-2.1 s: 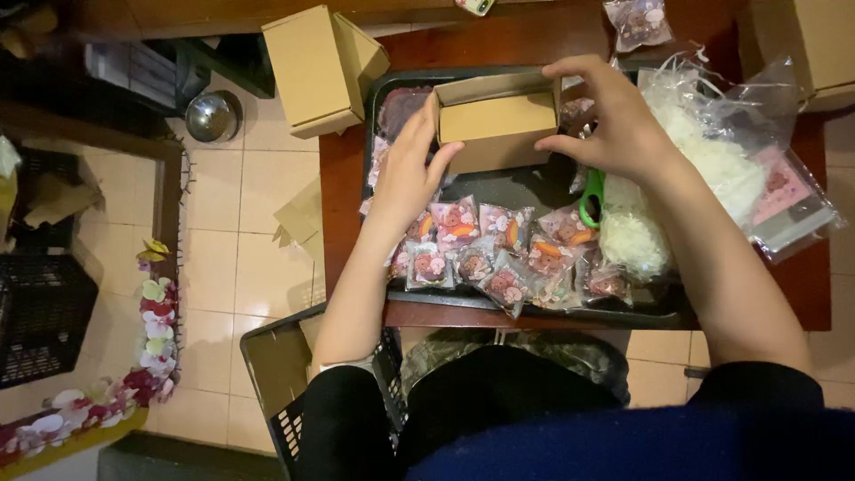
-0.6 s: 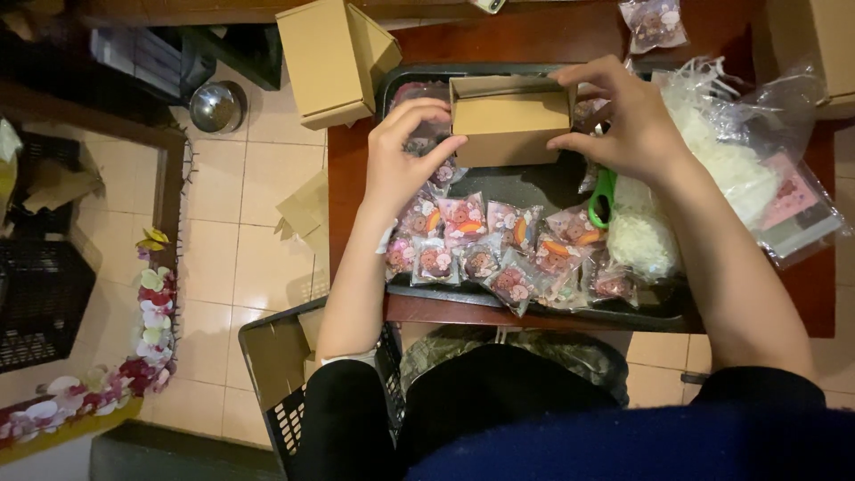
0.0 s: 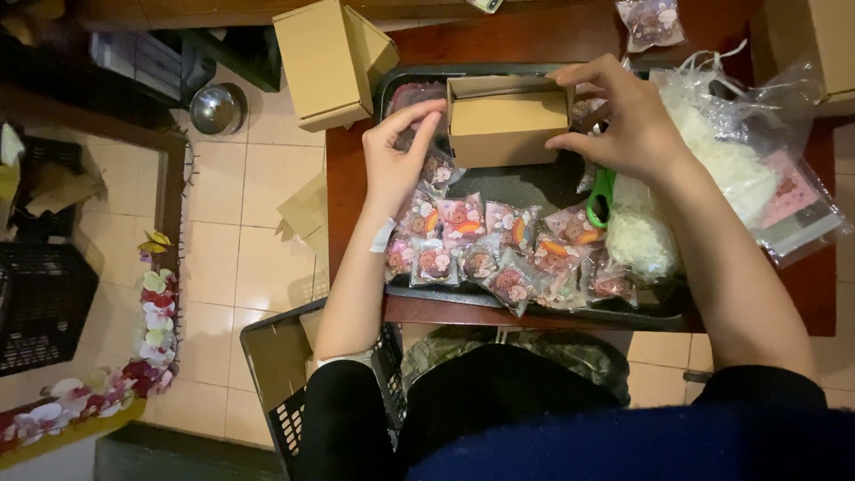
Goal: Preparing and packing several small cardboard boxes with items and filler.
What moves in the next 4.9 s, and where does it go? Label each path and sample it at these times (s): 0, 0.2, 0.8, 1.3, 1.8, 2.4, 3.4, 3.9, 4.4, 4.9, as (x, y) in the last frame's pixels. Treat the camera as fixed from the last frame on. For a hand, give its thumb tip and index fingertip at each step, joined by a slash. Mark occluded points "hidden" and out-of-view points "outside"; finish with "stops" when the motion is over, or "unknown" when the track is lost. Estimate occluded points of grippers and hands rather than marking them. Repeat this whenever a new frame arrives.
small brown cardboard box: (509, 120) (513, 121) (531, 128) (525, 122) (513, 129) (512, 133) (519, 171) (520, 110) (448, 112) (303, 52)
left hand: (435, 118)/(439, 104) (444, 128)/(442, 104) (479, 161)/(472, 122) (471, 151)/(463, 121) (467, 145)/(456, 94) (475, 164)/(453, 138) (489, 197)/(480, 152) (397, 162)/(392, 121) (422, 134)/(393, 77) (270, 65)/(259, 49)
right hand: (551, 145)/(571, 80) (557, 143)/(573, 77) (577, 140)/(597, 75) (571, 143)/(583, 64) (557, 137)/(568, 84) (561, 146)/(572, 125) (560, 215)/(545, 133) (570, 166)/(546, 77) (495, 156)/(480, 83) (559, 120)/(577, 63)

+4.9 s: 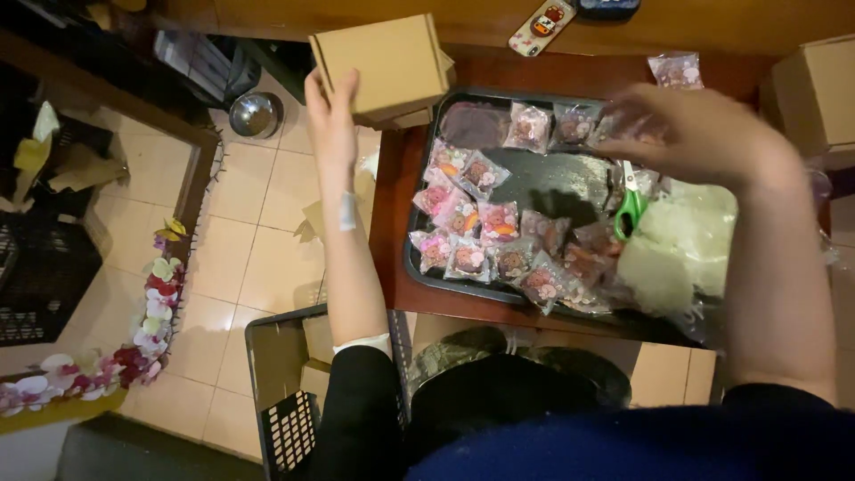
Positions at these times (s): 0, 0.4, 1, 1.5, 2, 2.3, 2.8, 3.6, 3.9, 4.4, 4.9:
small brown cardboard box: (381, 67) (381, 68) (392, 63) (394, 85) (374, 134) (321, 205) (315, 181) (521, 102) (552, 135) stops
small brown cardboard box: (405, 116) (405, 116) (395, 108) (400, 131) (383, 192) (328, 268) (336, 236) (470, 158) (490, 139) stops
small brown cardboard box: (446, 67) (446, 67) (407, 127) (404, 34) (355, 101) (327, 139) (335, 126) (438, 96) (450, 103) stops
clear bag of white shredded filler: (684, 240) (684, 240) (684, 240) (684, 240) (684, 240) (684, 240) (684, 240) (684, 240) (684, 240) (684, 240) (648, 255)
left hand: (346, 75)/(334, 62) (348, 69)/(348, 64) (373, 82)/(388, 80) (372, 118)/(392, 109) (362, 171)/(372, 159) (332, 232)/(340, 201) (323, 209)/(340, 182) (508, 127)/(466, 70) (544, 162)/(517, 75) (575, 266)/(584, 233) (578, 232)/(610, 214)
right hand: (598, 151)/(614, 107) (474, 82)/(483, 52) (444, 34)/(427, 52) (427, 63)/(425, 40) (407, 108)/(397, 88) (362, 180)/(349, 139) (366, 166)/(362, 132) (526, 94)/(510, 76) (544, 64)/(531, 28) (567, 24)/(563, 21) (608, 142)/(620, 133)

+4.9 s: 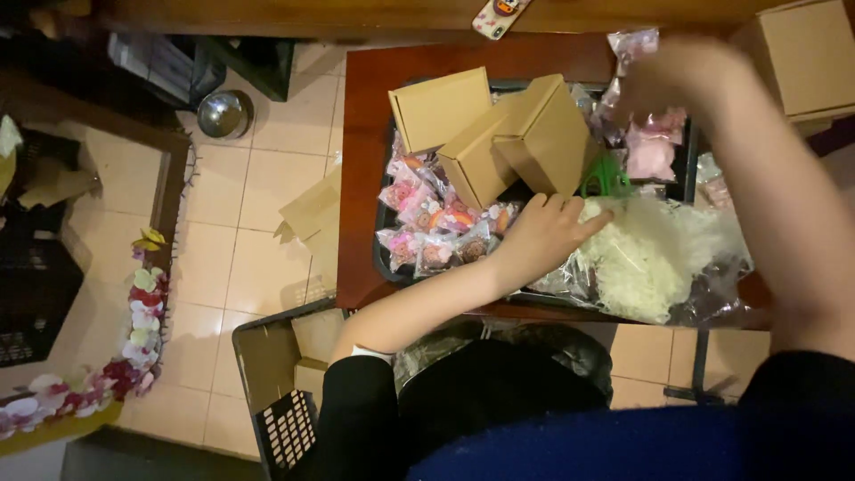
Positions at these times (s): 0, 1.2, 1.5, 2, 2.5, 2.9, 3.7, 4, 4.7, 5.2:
small brown cardboard box: (545, 136) (545, 136) (545, 136) (545, 136) (523, 146) (503, 134) (285, 250) (169, 319) (260, 339) (224, 321)
small brown cardboard box: (477, 160) (477, 160) (477, 160) (477, 160) (470, 168) (451, 151) (274, 273) (213, 365) (254, 399) (227, 393)
small brown cardboard box: (441, 110) (441, 110) (441, 110) (441, 110) (442, 106) (424, 94) (242, 215) (230, 309) (216, 425) (232, 423)
green-handled scissors: (605, 174) (705, 129) (668, 202) (652, 212) stops
clear bag of white shredded filler: (648, 254) (656, 217) (660, 208) (644, 208) stops
left hand: (573, 229)/(606, 210) (610, 251)/(585, 170) (618, 251)/(579, 163) (536, 187)/(491, 121) (471, 166)/(417, 84) (462, 156)/(420, 86) (281, 257)/(230, 218) (221, 379)/(189, 364) (265, 395)/(228, 408) (242, 395)/(214, 408)
right hand: (598, 130)/(609, 120) (760, 141)/(727, 132) (734, 191)/(728, 182) (689, 180)/(742, 140) (538, 175)/(521, 108) (524, 156)/(506, 77) (324, 241)/(322, 168) (226, 302)/(213, 239) (305, 324)/(304, 299) (312, 312)/(319, 303)

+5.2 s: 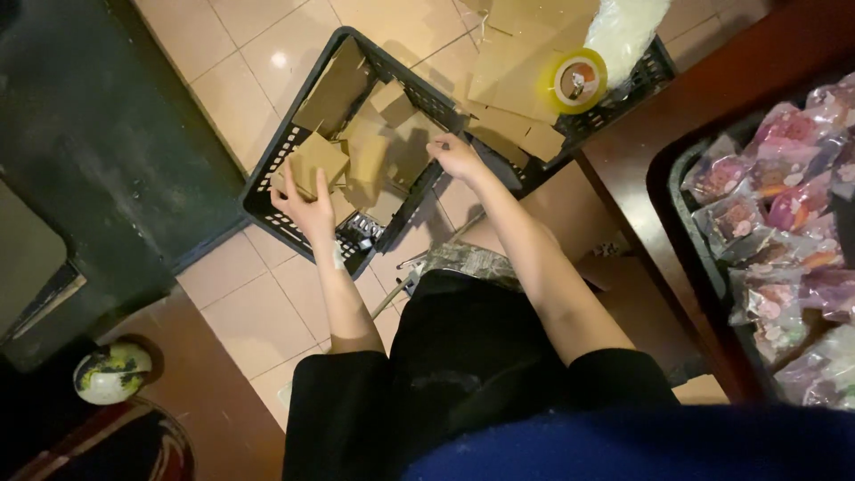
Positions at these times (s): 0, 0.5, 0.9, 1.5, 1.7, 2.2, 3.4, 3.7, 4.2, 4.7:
small brown cardboard box: (318, 163) (336, 166) (365, 201) (365, 201) (365, 201) (365, 201) hidden hidden hidden hidden
small brown cardboard box: (310, 202) (325, 214) (338, 224) (338, 224) (338, 224) (338, 224) hidden hidden hidden hidden
fold-up cardboard box blank: (518, 67) (518, 67) (518, 67) (518, 67) (564, 98) (552, 116) outside outside outside outside
black plastic crate: (353, 150) (353, 150) (353, 150) (364, 209) (367, 216) (373, 214) (457, 283) stops
left hand: (324, 173)/(290, 160) (327, 157)/(316, 141) (419, 140)/(402, 121) (477, 135)/(469, 122) (475, 148)/(468, 143) (464, 154)/(467, 148) outside outside outside outside
right hand: (428, 147)/(435, 141) (393, 143)/(397, 117) (462, 66)/(464, 35) (579, 80)/(589, 56) (577, 117)/(583, 93) (573, 112)/(580, 91) outside outside outside outside

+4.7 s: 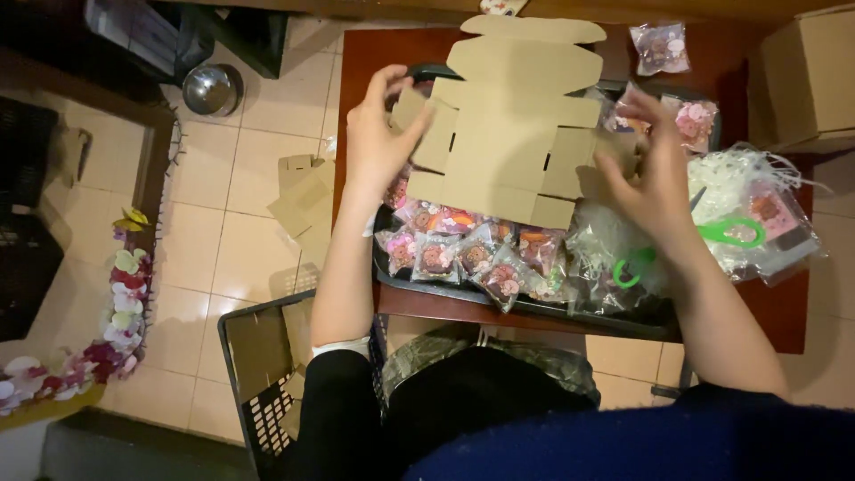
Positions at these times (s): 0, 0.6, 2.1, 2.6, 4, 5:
fold-up cardboard box blank: (505, 140) (506, 140) (544, 147) (534, 142) (545, 158) (551, 168)
left hand: (429, 107)/(400, 70) (448, 116)/(446, 101) (434, 210)/(467, 82) (487, 206)/(443, 93) (465, 172)/(455, 112) (496, 201)/(490, 109)
right hand: (600, 155)/(635, 93) (600, 169)/(594, 123) (628, 177)/(628, 97) (626, 193)/(606, 112) (591, 236)/(618, 162) (571, 242)/(615, 159)

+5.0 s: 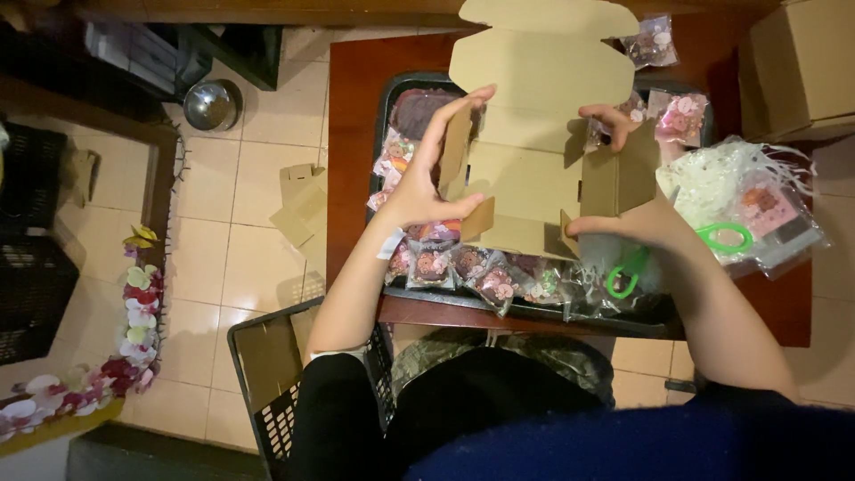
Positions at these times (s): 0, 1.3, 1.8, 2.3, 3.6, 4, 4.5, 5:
fold-up cardboard box blank: (528, 160) (528, 148) (535, 150) (540, 158) (544, 174) (544, 169) (537, 165) (512, 148)
left hand: (486, 196)/(473, 103) (500, 200)/(426, 78) (505, 201)/(446, 82) (508, 210)/(510, 141) (500, 211)/(496, 159) (488, 190)/(496, 160) (496, 186)/(494, 152) (482, 150)/(471, 125)
right hand: (566, 232)/(605, 144) (593, 189)/(610, 122) (599, 201)/(623, 107) (587, 225)/(587, 110) (584, 186)/(576, 129) (574, 178)/(581, 153) (570, 175)/(582, 151) (600, 196)/(595, 147)

